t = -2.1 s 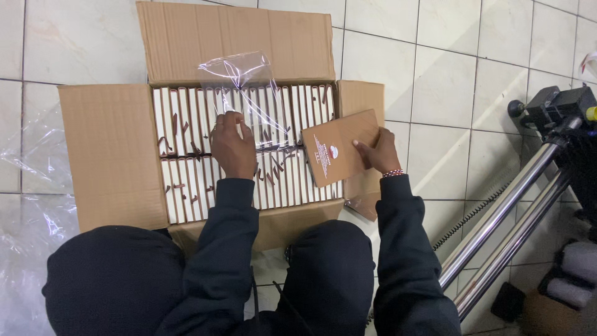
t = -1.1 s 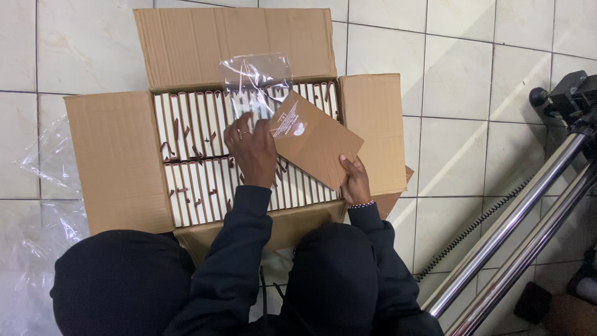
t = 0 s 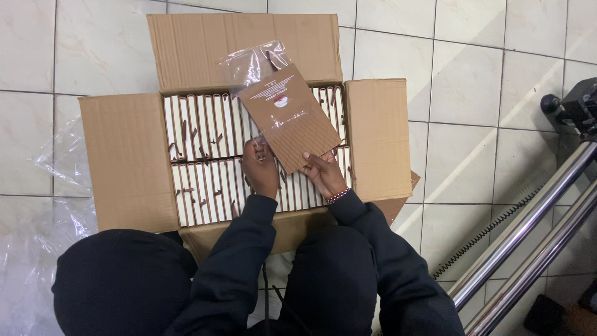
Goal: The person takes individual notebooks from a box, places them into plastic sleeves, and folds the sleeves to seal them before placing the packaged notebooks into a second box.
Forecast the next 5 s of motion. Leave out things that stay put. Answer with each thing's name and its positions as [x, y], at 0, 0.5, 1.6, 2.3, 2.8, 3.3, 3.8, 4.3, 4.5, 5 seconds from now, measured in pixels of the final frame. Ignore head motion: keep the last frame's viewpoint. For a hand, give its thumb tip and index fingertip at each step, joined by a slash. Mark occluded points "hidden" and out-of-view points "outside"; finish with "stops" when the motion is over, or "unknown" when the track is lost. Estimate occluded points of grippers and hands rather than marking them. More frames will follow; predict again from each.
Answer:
brown notebook with white logo: [290, 119] [299, 142] [287, 145] [296, 119] [310, 121] [308, 124] stops
clear plastic sleeve: [271, 93] [284, 119] [261, 111] [294, 112] [310, 121] [308, 124] [308, 124] stops
left hand: [264, 146]/[263, 141] [282, 165]/[284, 161] [294, 161]/[287, 154] [309, 166]/[317, 161] [314, 185]/[322, 179] [311, 187]/[315, 180] [295, 177]/[290, 177] [293, 171]/[295, 174] [292, 170]/[287, 172] [272, 160]/[271, 161]
right hand: [302, 152]/[307, 141] [318, 171]/[336, 181] [309, 177]/[328, 184] [307, 154]/[325, 166] [309, 158]/[315, 165] [329, 189]/[336, 172] [333, 173]/[334, 171] [335, 167]/[336, 168] [336, 163]/[340, 163] [346, 152]/[349, 151]

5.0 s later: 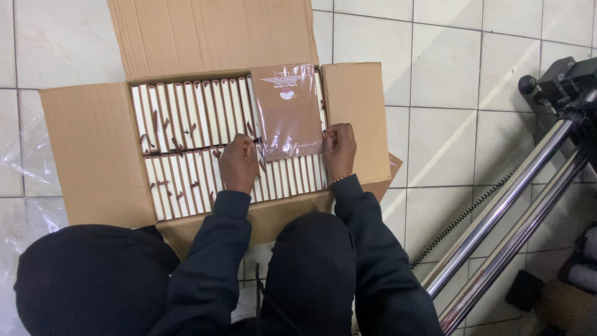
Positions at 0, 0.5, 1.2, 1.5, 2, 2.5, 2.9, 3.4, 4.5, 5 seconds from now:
brown notebook with white logo: [287, 111] [287, 111] [285, 109] [285, 115] [305, 126] [302, 130] [295, 106] [279, 111] [408, 188] [393, 178]
clear plastic sleeve: [287, 111] [287, 111] [284, 110] [285, 114] [306, 126] [304, 129] [295, 105] [278, 109] [411, 187] [394, 178]
left hand: [250, 146]/[249, 147] [279, 163]/[282, 144] [271, 144]/[252, 123] [278, 138]/[267, 129] [295, 150]/[287, 139] [273, 138]/[264, 122] [275, 136]/[261, 122] [278, 137]/[268, 120] [250, 120]/[251, 116] [270, 140]/[250, 115]
right hand: [325, 135]/[328, 134] [310, 165]/[303, 144] [319, 150]/[327, 133] [319, 147]/[325, 135] [318, 157]/[327, 137] [369, 115]/[355, 98] [314, 137]/[322, 119] [305, 135]/[316, 104] [402, 204]/[417, 195] [355, 190]/[371, 178]

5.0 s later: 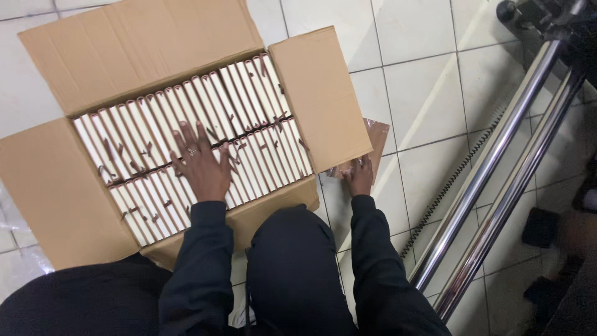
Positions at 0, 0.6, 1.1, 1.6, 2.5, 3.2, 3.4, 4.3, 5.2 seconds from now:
brown notebook with white logo: [368, 151] [292, 284] stops
clear plastic sleeve: [368, 151] [292, 284] stops
clear plastic sleeve: hidden hidden hidden hidden outside outside [97, 190] [152, 201] [142, 219]
left hand: [227, 143]/[199, 123] [236, 158]/[209, 134] outside outside outside outside [12, 206]/outside [100, 207]/[104, 172] [83, 225]/[104, 213]
right hand: [340, 169]/[354, 153] [333, 159]/[335, 145] [216, 261]/[202, 241] [201, 262]/[190, 243] outside [96, 214]/[103, 179] [135, 189]/[152, 175] [172, 177]/[173, 137] [165, 174]/[174, 164]

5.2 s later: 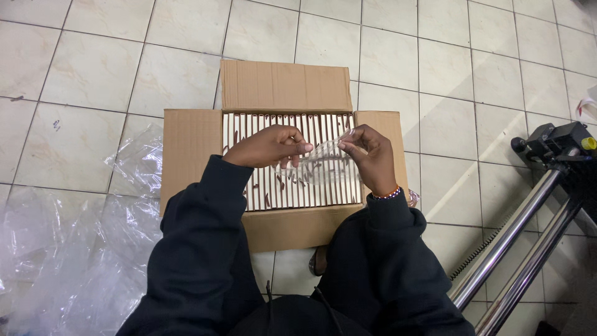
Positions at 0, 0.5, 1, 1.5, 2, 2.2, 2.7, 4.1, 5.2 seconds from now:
clear plastic sleeve: [320, 162] [318, 167] [316, 161] [321, 156] [327, 144] [328, 145] [324, 140] [322, 157] [303, 184]
left hand: [310, 148]/[306, 151] [318, 145]/[296, 178] [312, 145]/[308, 148] [310, 143]/[304, 118] [318, 142]/[313, 140] [315, 137]/[310, 138] [310, 132]/[301, 131] [313, 146]/[314, 144] [298, 172]/[302, 167]
right hand: [339, 145]/[345, 141] [330, 152]/[334, 149] [339, 144]/[343, 141] [334, 150]/[337, 144] [337, 139]/[337, 136] [342, 138]/[342, 134] [350, 133]/[351, 135] [331, 153]/[341, 134] [324, 173]/[327, 170]

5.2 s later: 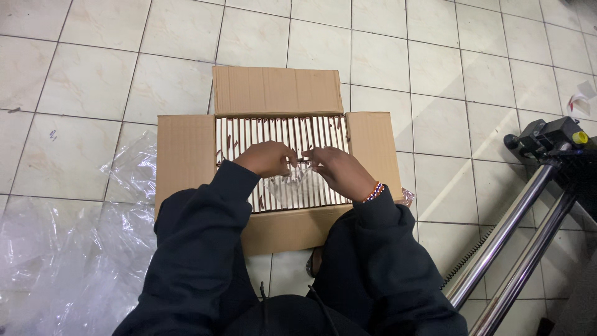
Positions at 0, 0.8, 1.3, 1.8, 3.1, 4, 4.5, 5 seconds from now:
clear plastic sleeve: [294, 182] [293, 96] [291, 127] [291, 122] [292, 119] stops
left hand: [289, 171]/[294, 166] [280, 128]/[281, 125] [282, 149]/[286, 146] [282, 147]/[286, 145] [283, 144]/[287, 141] stops
right hand: [313, 171]/[316, 168] [370, 163]/[368, 154] [347, 147]/[352, 139] [352, 128]/[355, 130] [344, 115]/[348, 117] [339, 140]/[347, 131] [338, 130]/[343, 131] [342, 126]/[347, 125]

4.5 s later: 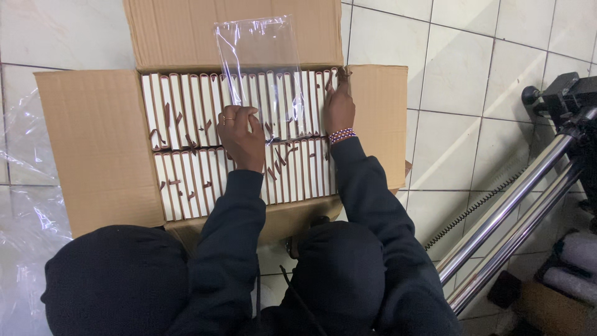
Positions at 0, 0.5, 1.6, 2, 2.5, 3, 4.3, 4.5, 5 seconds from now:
clear plastic sleeve: [261, 77] [261, 75] [259, 73] [256, 71] [252, 73] [271, 82] [269, 60] [271, 57] [278, 51]
brown notebook with white logo: [334, 95] [334, 95] [336, 101] [364, 101] [355, 149] [339, 158] [315, 147] [319, 142] [312, 137]
left hand: [248, 114]/[255, 114] [246, 112]/[254, 112] [246, 110]/[254, 111] [242, 108]/[250, 104] [239, 109]/[248, 110] [255, 116]/[261, 112] [256, 115]/[252, 109] [263, 114]/[260, 108] [256, 106]/[255, 104]
right hand: [330, 86]/[336, 87] [335, 77]/[342, 76] [345, 78]/[347, 83] [403, 57]/[404, 79] [336, 147]/[337, 147] [361, 146]/[371, 143] [354, 150]/[349, 148] [356, 150]/[350, 150] [344, 164]/[348, 178]

